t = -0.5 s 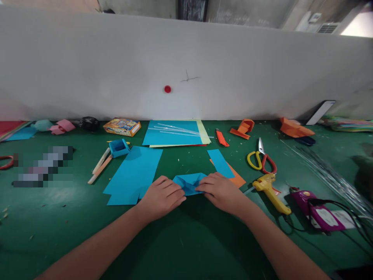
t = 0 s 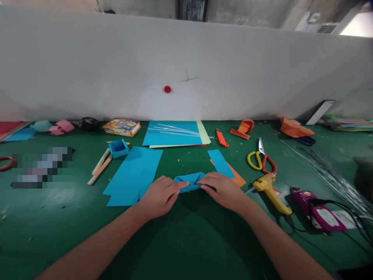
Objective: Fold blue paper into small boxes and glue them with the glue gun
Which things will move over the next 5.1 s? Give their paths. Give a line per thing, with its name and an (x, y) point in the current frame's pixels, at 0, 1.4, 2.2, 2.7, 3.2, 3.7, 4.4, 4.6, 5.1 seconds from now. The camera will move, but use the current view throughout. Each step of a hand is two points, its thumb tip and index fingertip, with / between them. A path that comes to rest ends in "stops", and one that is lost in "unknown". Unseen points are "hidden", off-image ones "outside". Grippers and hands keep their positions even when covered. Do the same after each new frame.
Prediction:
left hand: (178, 191)/(188, 184) (180, 197)/(184, 193) (181, 201)/(190, 191) (179, 186)/(184, 178) (180, 190)/(184, 186) (180, 190)/(185, 186) (182, 200)/(187, 186) (179, 196)/(186, 184) (183, 198)/(188, 185)
right hand: (202, 187)/(196, 185) (207, 197)/(199, 190) (203, 197)/(195, 193) (199, 185)/(197, 184) (199, 187)/(195, 187) (200, 186)/(195, 185) (197, 185)/(189, 180) (198, 187)/(190, 180) (197, 191)/(188, 179)

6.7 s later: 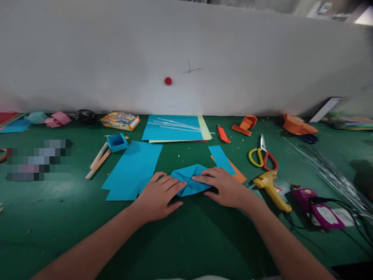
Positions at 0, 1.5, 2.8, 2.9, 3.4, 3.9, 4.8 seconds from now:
creased blue origami paper: (190, 180) (190, 177) (189, 177) (188, 177) (188, 176) (188, 176) (187, 173)
left hand: (181, 201)/(186, 186) (186, 197)/(189, 179) (183, 195)/(188, 172) (185, 198)/(187, 172) (182, 191)/(185, 171) (183, 193)/(186, 187) (181, 194)/(192, 186)
right hand: (206, 192)/(193, 179) (205, 184)/(199, 187) (200, 192)/(193, 190) (201, 193)/(194, 191) (201, 192)/(195, 191) (199, 182)/(195, 180) (199, 174)/(194, 171)

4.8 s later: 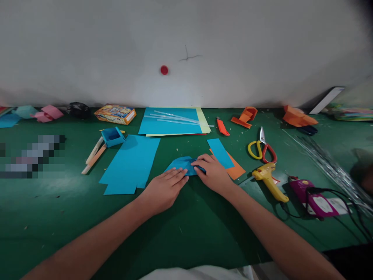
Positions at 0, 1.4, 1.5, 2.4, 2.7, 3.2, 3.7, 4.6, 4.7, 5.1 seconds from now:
creased blue origami paper: (185, 166) (186, 178) (187, 177) (187, 169) (186, 174) (186, 175) (177, 182) (178, 183) (177, 182) (173, 184)
left hand: (179, 187)/(190, 179) (163, 175)/(175, 162) (166, 173)/(174, 160) (169, 171)/(168, 154) (166, 168)/(167, 161) (176, 180)/(185, 169) (165, 166)/(164, 149) (174, 184)/(180, 181) (170, 184)/(177, 186) (156, 180)/(166, 184)
right hand: (197, 167)/(192, 165) (195, 197)/(186, 174) (193, 197)/(185, 174) (210, 173)/(200, 171) (205, 183)/(197, 182) (198, 182)/(189, 173) (200, 190)/(196, 191) (191, 199)/(181, 188) (189, 197)/(182, 187) (197, 182)/(193, 181)

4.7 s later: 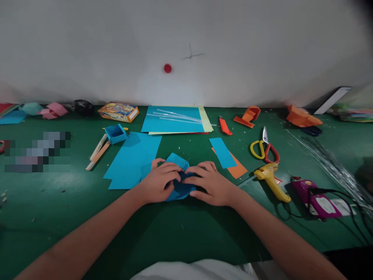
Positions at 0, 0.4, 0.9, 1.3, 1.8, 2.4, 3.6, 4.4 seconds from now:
left hand: (173, 181)/(179, 184) (158, 177)/(169, 181) (163, 202)/(174, 188) (169, 192)/(185, 182) (174, 195)/(174, 198) (172, 197)/(171, 195) (173, 181)/(179, 171) (180, 205)/(185, 190)
right hand: (191, 194)/(184, 184) (199, 180)/(195, 179) (202, 176)/(196, 177) (200, 179)/(194, 176) (202, 174)/(199, 176) (190, 203)/(182, 200) (191, 176)/(182, 172) (196, 185)/(185, 176)

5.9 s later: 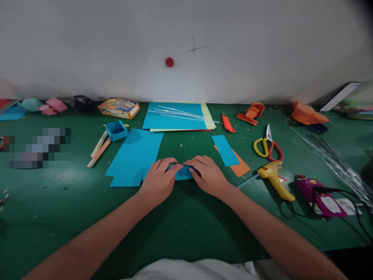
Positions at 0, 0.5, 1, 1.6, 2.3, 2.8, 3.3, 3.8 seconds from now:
creased blue origami paper: (183, 172) (184, 173) (184, 172) (186, 175) (184, 183) (194, 191) (191, 184) (188, 186)
left hand: (173, 171)/(181, 167) (177, 182)/(185, 177) (186, 209)/(189, 184) (178, 175)/(179, 164) (184, 180)/(184, 168) (187, 186)/(188, 182) (183, 176)/(185, 175) (181, 180)/(188, 177)
right hand: (191, 169)/(184, 164) (191, 174)/(186, 169) (189, 195)/(184, 175) (195, 197)/(193, 178) (206, 191)/(193, 191) (206, 212)/(198, 205) (198, 176)/(193, 173) (202, 181)/(190, 174)

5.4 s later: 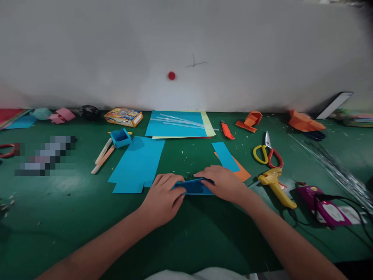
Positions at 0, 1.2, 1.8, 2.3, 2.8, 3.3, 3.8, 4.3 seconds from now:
creased blue origami paper: (194, 187) (203, 172) (205, 173) (206, 175) (208, 180) (209, 177) (210, 182) (210, 188)
left hand: (181, 193)/(185, 193) (193, 157)/(187, 157) (194, 157)/(191, 140) (200, 153)/(195, 159) (197, 165)/(189, 167) (197, 157)/(193, 163) (197, 158)/(189, 163) (198, 161)/(188, 165)
right hand: (202, 181)/(194, 177) (210, 162)/(205, 162) (207, 164)/(200, 161) (211, 162)/(210, 163) (207, 166)/(201, 164) (211, 162)/(208, 164) (208, 166)/(206, 168) (208, 168)/(206, 168)

